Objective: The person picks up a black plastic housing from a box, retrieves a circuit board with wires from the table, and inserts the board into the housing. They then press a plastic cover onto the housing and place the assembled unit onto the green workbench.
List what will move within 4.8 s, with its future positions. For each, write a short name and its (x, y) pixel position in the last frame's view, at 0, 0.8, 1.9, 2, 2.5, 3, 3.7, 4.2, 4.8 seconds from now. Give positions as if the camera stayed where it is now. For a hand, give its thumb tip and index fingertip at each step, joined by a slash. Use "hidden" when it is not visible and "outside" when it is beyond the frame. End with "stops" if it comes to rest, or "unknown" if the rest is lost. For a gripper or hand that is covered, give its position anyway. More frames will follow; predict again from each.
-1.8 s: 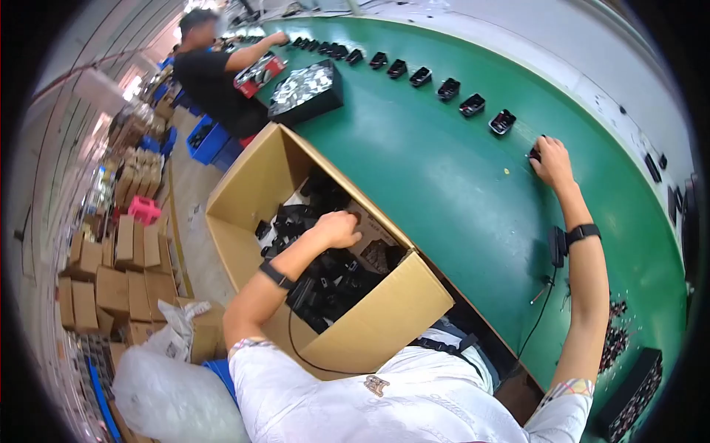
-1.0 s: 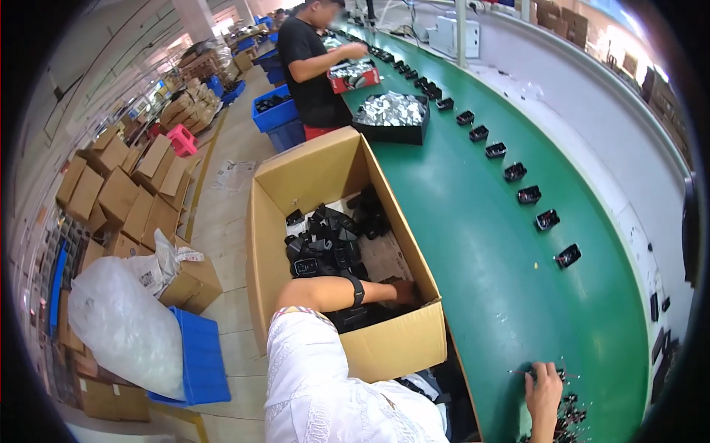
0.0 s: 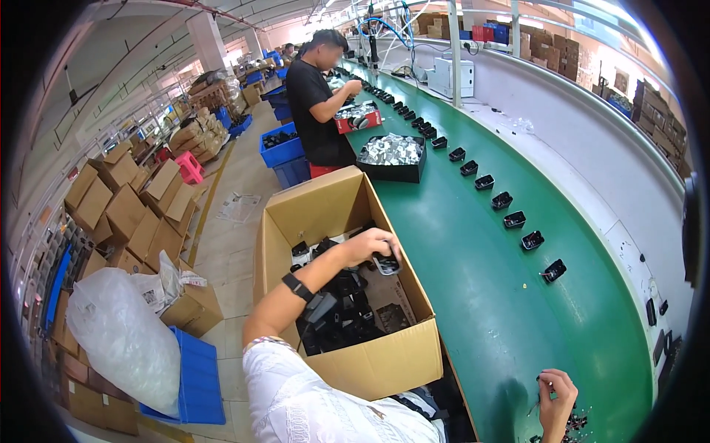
black plastic housing: (386, 261) (573, 321) (548, 346) (548, 345) (532, 323) (534, 305) (539, 292) (535, 306) (542, 344)
small circuit board with wires: (541, 380) (570, 345) (558, 351) (557, 349) hidden hidden hidden hidden hidden
left hand: (388, 254)/(398, 256) (574, 314)/(576, 320) (562, 334)/(574, 336) (562, 332)/(575, 334) (559, 327)/(564, 323) (559, 318)/(567, 306) (553, 296)/(566, 291) (562, 305)/(568, 301) (571, 324)/(564, 320)
right hand: (544, 382)/(546, 378) (575, 348)/(577, 350) (561, 355)/(568, 352) (559, 353)/(566, 350) (554, 345)/(561, 343) (536, 336)/(548, 338) (538, 331)/(550, 334) (547, 343)/(563, 331) (563, 356)/(556, 351)

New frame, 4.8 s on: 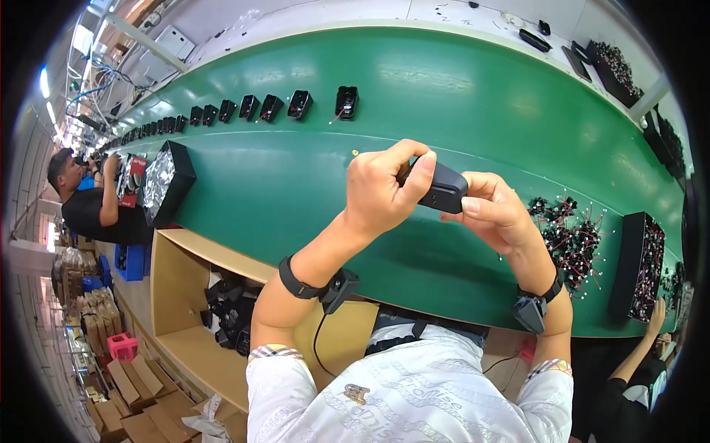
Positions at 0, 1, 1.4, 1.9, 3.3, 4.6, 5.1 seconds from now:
black plastic housing: (437, 186) (370, 107) (354, 101) stops
black plastic housing: hidden hidden hidden hidden (414, 246) (447, 232) (446, 236)
small circuit board with wires: hidden hidden hidden (524, 235) (464, 236) (443, 242) (436, 244)
left hand: (437, 157)/(427, 154) (243, 289)/(241, 288) (279, 327)/(279, 324) (278, 323)/(281, 319) (421, 177)/(433, 217) (435, 215)/(450, 207) (441, 229)/(449, 209)
right hand: (468, 203)/(452, 202) (371, 89)/(360, 91) (508, 221)/(499, 217) (520, 237)/(532, 230) (472, 242)/(475, 234) (445, 247)/(452, 240) (443, 254)/(447, 239)

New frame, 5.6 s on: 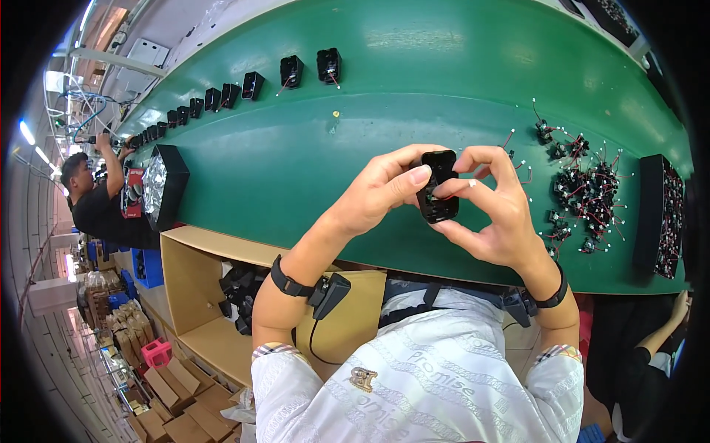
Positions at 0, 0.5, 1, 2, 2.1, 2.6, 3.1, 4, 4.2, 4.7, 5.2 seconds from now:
black plastic housing: (438, 186) (434, 192) (410, 147) (347, 63) stops
black plastic housing: hidden hidden hidden hidden hidden hidden hidden (396, 208) (401, 210) (395, 199) (385, 188)
small circuit board with wires: hidden hidden hidden (499, 158) (500, 165) (487, 160) (485, 152) (428, 158) (425, 144) (427, 156) (395, 202)
left hand: (425, 165)/(448, 153) (441, 163)/(439, 150) (285, 174)/(291, 169) (348, 273)/(343, 260) (349, 269)/(347, 256) (351, 286)/(353, 288) (330, 279)/(326, 280) (422, 144)/(439, 154) (427, 164)/(430, 164) (406, 132)/(423, 151) (361, 115)/(384, 142)
right hand: (445, 220)/(446, 194) (440, 229)/(441, 192) (438, 174)/(436, 144) (501, 171)/(494, 140) (506, 179)/(497, 152) (497, 159)/(495, 152) (492, 150)/(490, 145) (442, 151)/(436, 143) (443, 142)/(442, 137) (442, 157)/(442, 146) (413, 203)/(412, 200)

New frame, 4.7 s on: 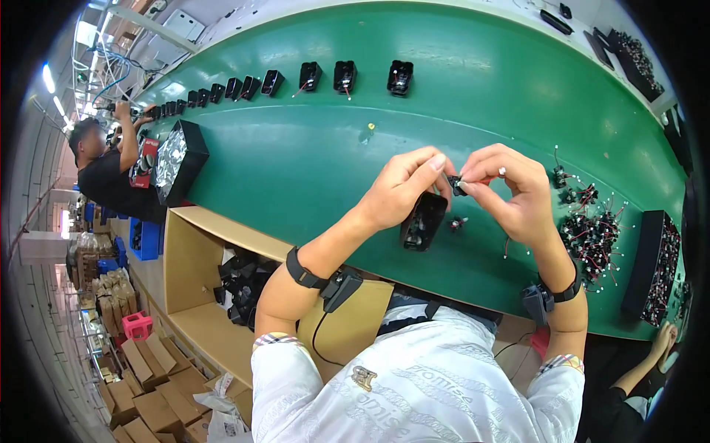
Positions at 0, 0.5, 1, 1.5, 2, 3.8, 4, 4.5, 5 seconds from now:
black plastic housing: (423, 220) (418, 208) (421, 212) (419, 208) (423, 200) (427, 80) (405, 82) stops
black plastic housing: hidden hidden hidden hidden hidden hidden hidden (232, 257) (334, 151)
small circuit board with wires: (457, 185) (421, 223) (420, 226) (419, 223) (428, 213) hidden hidden hidden hidden
small circuit board with wires: (457, 224) (457, 224) (457, 224) (457, 224) (457, 224) (457, 224) (457, 224) (451, 200) (455, 199)
left hand: (441, 159)/(452, 179) (405, 136)/(420, 165) (415, 141)/(421, 170) (413, 138)/(415, 167) (409, 134)/(416, 152) (279, 252)/(274, 241) (302, 273)/(296, 248) (241, 260)/(230, 248) (356, 173)/(345, 133)
right hand: (470, 188)/(472, 179) (437, 226)/(439, 224) (440, 229)/(437, 229) (433, 234)/(425, 218) (436, 231)/(429, 203) (450, 87)/(440, 62) (451, 200)/(433, 171) (446, 213)/(443, 205) (454, 205)/(455, 203)

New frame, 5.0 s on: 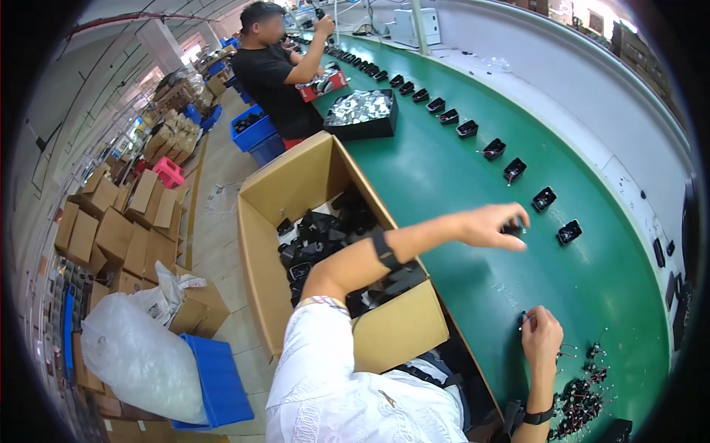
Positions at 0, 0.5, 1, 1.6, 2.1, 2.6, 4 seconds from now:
black plastic housing: (511, 228) (547, 274) (555, 269) (554, 266) (559, 268) (549, 284) (557, 279)
small circuit board with wires: (524, 320) (533, 315) (545, 288) (554, 293) (562, 293) hidden (535, 290)
left hand: (515, 252)/(522, 224) (539, 293)/(554, 276) (545, 298)/(573, 250) (545, 292)/(572, 258) (558, 297)/(561, 280) (560, 291)/(554, 297) (543, 303)/(574, 266)
right hand: (529, 320)/(532, 319) (539, 313)/(541, 313) (560, 288)/(565, 285) (568, 290)/(571, 288) (569, 290)/(570, 290) (561, 296)/(567, 294) (551, 294)/(559, 293)

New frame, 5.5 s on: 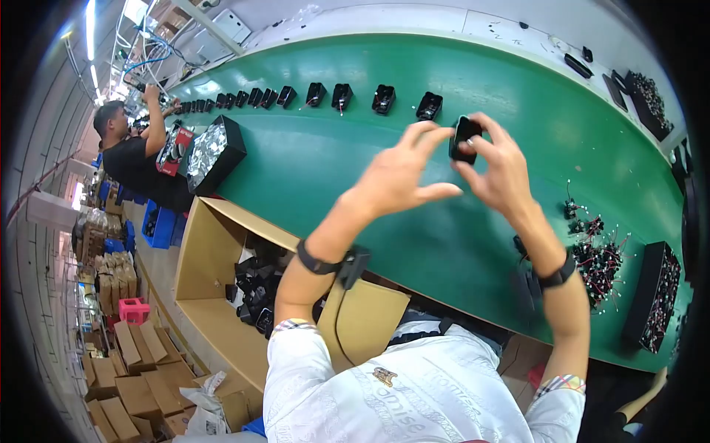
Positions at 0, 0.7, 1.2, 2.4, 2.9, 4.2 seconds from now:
black plastic housing: (466, 140) (455, 122) (470, 127) (449, 119) stops
black plastic housing: hidden hidden hidden hidden (255, 229) (485, 218)
small circuit board with wires: hidden hidden hidden (521, 217) (513, 218) (542, 232)
left hand: (451, 192)/(442, 135) (284, 242)/(276, 237) (357, 281)/(351, 261) (318, 300)/(319, 285) (267, 242)/(265, 213) (487, 239)/(502, 202)
right hand: (459, 164)/(468, 152) (472, 140)/(475, 127) (478, 147)/(480, 129) (521, 224)/(517, 211) (517, 236)/(521, 210) (545, 238)/(546, 228)

